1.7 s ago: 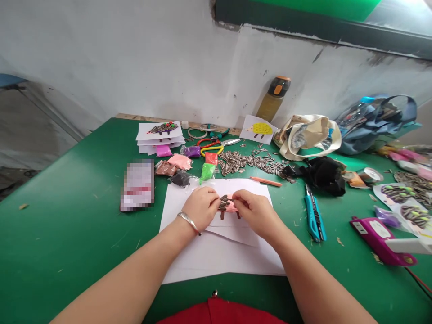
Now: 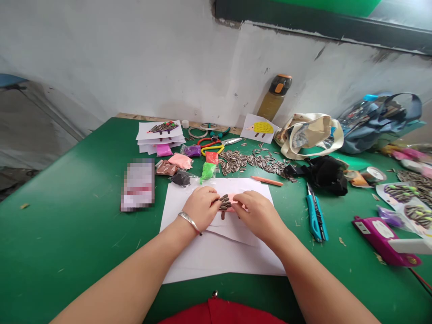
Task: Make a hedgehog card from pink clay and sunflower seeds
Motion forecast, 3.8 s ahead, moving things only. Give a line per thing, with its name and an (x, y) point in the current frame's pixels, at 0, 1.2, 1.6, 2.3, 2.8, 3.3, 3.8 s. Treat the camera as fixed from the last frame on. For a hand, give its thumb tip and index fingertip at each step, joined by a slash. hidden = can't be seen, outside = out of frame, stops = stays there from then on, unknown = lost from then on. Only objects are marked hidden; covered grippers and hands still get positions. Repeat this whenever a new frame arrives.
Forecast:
right hand: (234, 203)/(233, 208) (239, 204)/(241, 215) (238, 206)/(237, 216) (235, 205)/(233, 213) (235, 204)/(233, 210) (237, 201)/(235, 209) (237, 201)/(237, 211)

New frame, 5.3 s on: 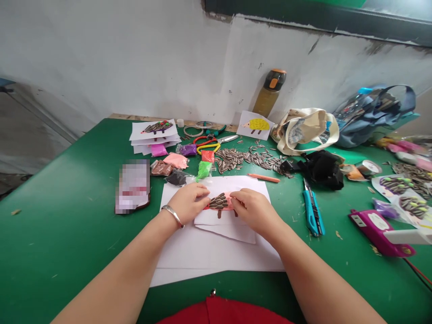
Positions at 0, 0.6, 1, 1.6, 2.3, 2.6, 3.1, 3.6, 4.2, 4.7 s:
striped sunflower seed: hidden hidden hidden hidden (236, 186) (230, 206) (227, 208) stops
left hand: (209, 198)/(211, 201) (207, 197)/(211, 199) (207, 196)/(209, 203) (207, 196)/(210, 202) (211, 198)/(211, 203) (219, 206)/(218, 205) (217, 209)/(217, 208) (216, 209)/(218, 208) stops
right hand: (233, 198)/(235, 209) (239, 192)/(240, 202) (244, 166)/(240, 170) (243, 168)/(238, 169) (242, 185)/(236, 187) (234, 208)/(229, 210) (231, 209)/(224, 209) (229, 209)/(225, 213) (229, 211)/(227, 212) (231, 208)/(232, 216)

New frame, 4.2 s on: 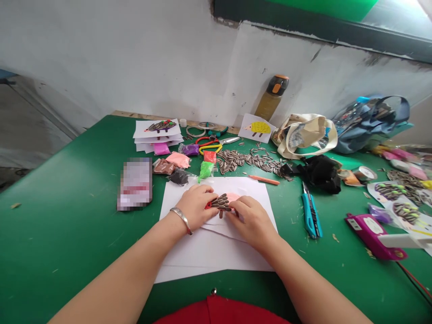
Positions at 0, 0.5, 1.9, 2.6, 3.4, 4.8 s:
striped sunflower seed: hidden hidden hidden hidden (220, 169) (228, 192)
right hand: (230, 211)/(228, 212) (232, 208)/(233, 216) (237, 204)/(233, 205) (249, 194)/(241, 188) (229, 172)/(223, 174) (234, 191)/(228, 191)

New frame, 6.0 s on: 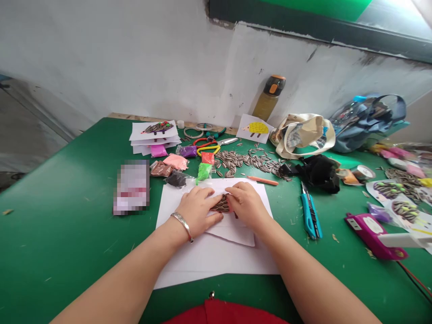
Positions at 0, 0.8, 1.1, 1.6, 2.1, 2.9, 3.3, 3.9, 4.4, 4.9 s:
striped sunflower seed: hidden hidden hidden hidden (228, 175) (233, 174) (235, 187) (229, 196) stops
right hand: (231, 194)/(224, 193) (237, 179)/(229, 179) (234, 176)/(229, 179) (234, 178)/(229, 178) (229, 176)/(230, 178) (238, 177)/(229, 173) (239, 188)/(235, 187) (235, 197)/(229, 200) (234, 197)/(230, 202) (231, 198)/(231, 208)

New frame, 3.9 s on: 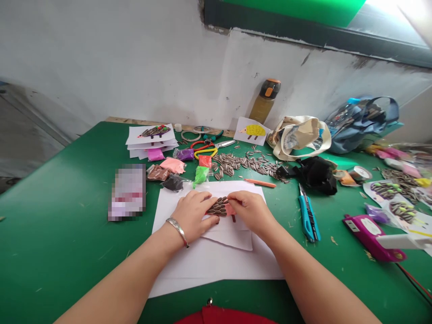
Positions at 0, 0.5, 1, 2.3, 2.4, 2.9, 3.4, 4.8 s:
right hand: (233, 201)/(226, 204) (232, 200)/(228, 205) (228, 202)/(228, 212) (236, 187)/(231, 190) (235, 179)/(231, 183) (234, 173)/(233, 177) (233, 173)/(231, 176) (233, 206)/(228, 210)

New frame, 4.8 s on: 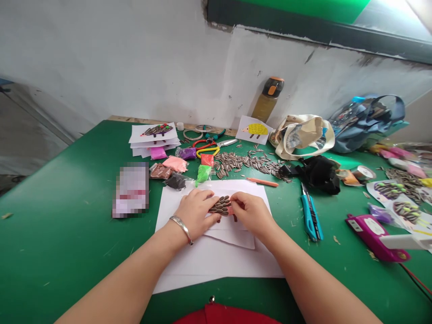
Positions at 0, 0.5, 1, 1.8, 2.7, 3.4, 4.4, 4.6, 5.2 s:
right hand: (235, 204)/(231, 208) (234, 204)/(230, 208) (236, 206)/(236, 215) (233, 207)/(232, 214) (231, 172)/(228, 177) (238, 177)/(231, 178) (235, 208)/(230, 212) stops

